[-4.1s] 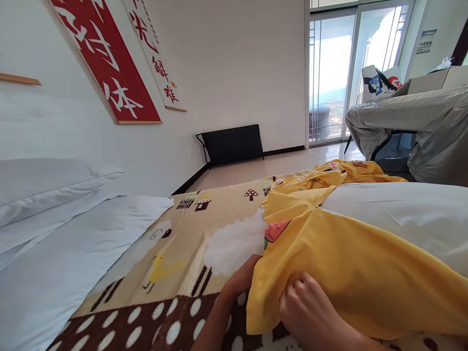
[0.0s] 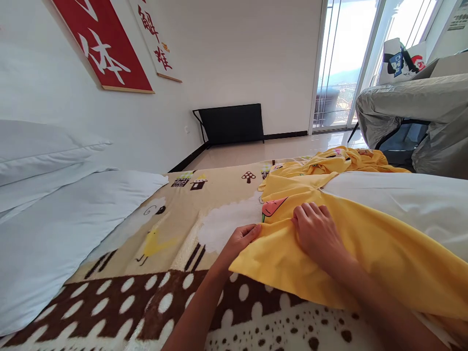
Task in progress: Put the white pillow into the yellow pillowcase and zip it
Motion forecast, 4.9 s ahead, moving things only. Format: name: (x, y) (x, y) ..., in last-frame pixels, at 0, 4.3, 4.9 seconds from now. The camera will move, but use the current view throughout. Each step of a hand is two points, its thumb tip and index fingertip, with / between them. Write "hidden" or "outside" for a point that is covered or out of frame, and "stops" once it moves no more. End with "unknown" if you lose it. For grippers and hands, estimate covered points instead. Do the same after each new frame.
left hand: (264, 227)/(266, 236) (268, 239)/(272, 234) (262, 266)/(269, 263)
right hand: (296, 217)/(296, 222) (303, 277)/(312, 313) (307, 276)/(314, 312)

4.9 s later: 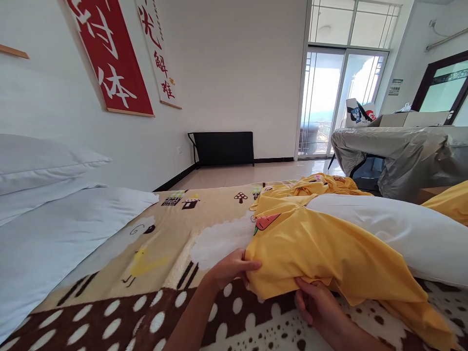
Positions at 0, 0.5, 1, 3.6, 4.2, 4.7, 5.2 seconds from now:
yellow pillowcase: (322, 252) (323, 254) (321, 252) (350, 232) (346, 235) (345, 228) (336, 230)
white pillow: (399, 232) (399, 232) (399, 232) outside outside outside (463, 212)
left hand: (259, 267)/(264, 269) (269, 246)/(268, 255) (262, 244)/(260, 251) unknown
right hand: (295, 275)/(302, 307) (284, 302)/(279, 328) (268, 254)/(270, 250) (325, 215)/(321, 220) (317, 180)/(319, 184) (262, 183)/(264, 173) (264, 178)/(268, 178)

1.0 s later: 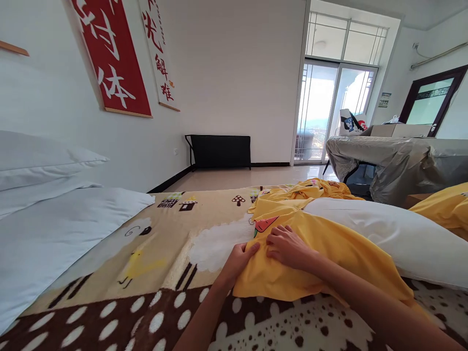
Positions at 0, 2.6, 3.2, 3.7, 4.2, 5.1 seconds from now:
yellow pillowcase: (318, 252) (345, 232) (341, 234) (340, 227) (332, 230) (327, 244)
white pillow: (391, 234) outside (463, 222) (465, 220) (440, 212) (443, 226)
right hand: (268, 253)/(270, 250) (322, 215)/(319, 220) (315, 183)/(316, 187) (266, 185)/(268, 176) (266, 181)/(269, 181) (274, 195)/(273, 197)

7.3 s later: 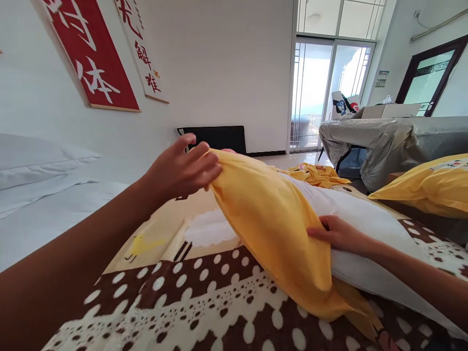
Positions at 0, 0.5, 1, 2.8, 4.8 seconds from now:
yellow pillowcase: (278, 224) (247, 258) (255, 241) (249, 243) (240, 232)
white pillow: (366, 244) (341, 232) (340, 226) (344, 235) (317, 247)
left hand: (209, 164)/(207, 170) (176, 267)/(188, 264) (185, 256)/(195, 254) (288, 265)/(290, 252) unknown
right hand: (307, 232)/(308, 241) (268, 265)/(259, 262) (278, 223)/(276, 228) (289, 216)/(286, 218) (265, 206)/(272, 207)

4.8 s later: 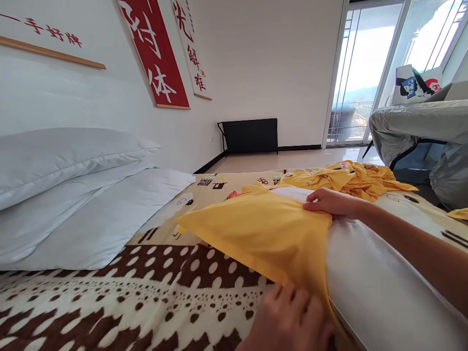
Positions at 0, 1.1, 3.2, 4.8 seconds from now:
yellow pillowcase: (271, 234) (251, 237) (247, 183) (258, 195)
white pillow: (373, 278) (377, 295) (326, 198) (312, 190)
right hand: (301, 209)/(309, 211) (306, 210)/(310, 217) (287, 149)/(286, 150) (228, 181)/(223, 185)

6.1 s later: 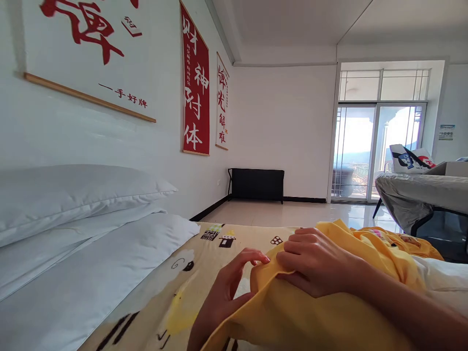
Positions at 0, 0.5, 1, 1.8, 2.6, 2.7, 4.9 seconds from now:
yellow pillowcase: (322, 307) (326, 288) (322, 293) (326, 300) (322, 289) (320, 285) (336, 310)
white pillow: (439, 285) (426, 276) (421, 274) (426, 281) (424, 287) (421, 281) outside
left hand: (258, 292)/(264, 263) (273, 270)/(270, 273) (260, 265)/(259, 278) (253, 277)/(250, 285) unknown
right hand: (279, 275)/(293, 272) (290, 243)/(294, 250) (281, 257)/(288, 260) (274, 277)/(273, 282) (273, 245)/(269, 251) (271, 244)/(268, 250) (280, 247)/(271, 259)

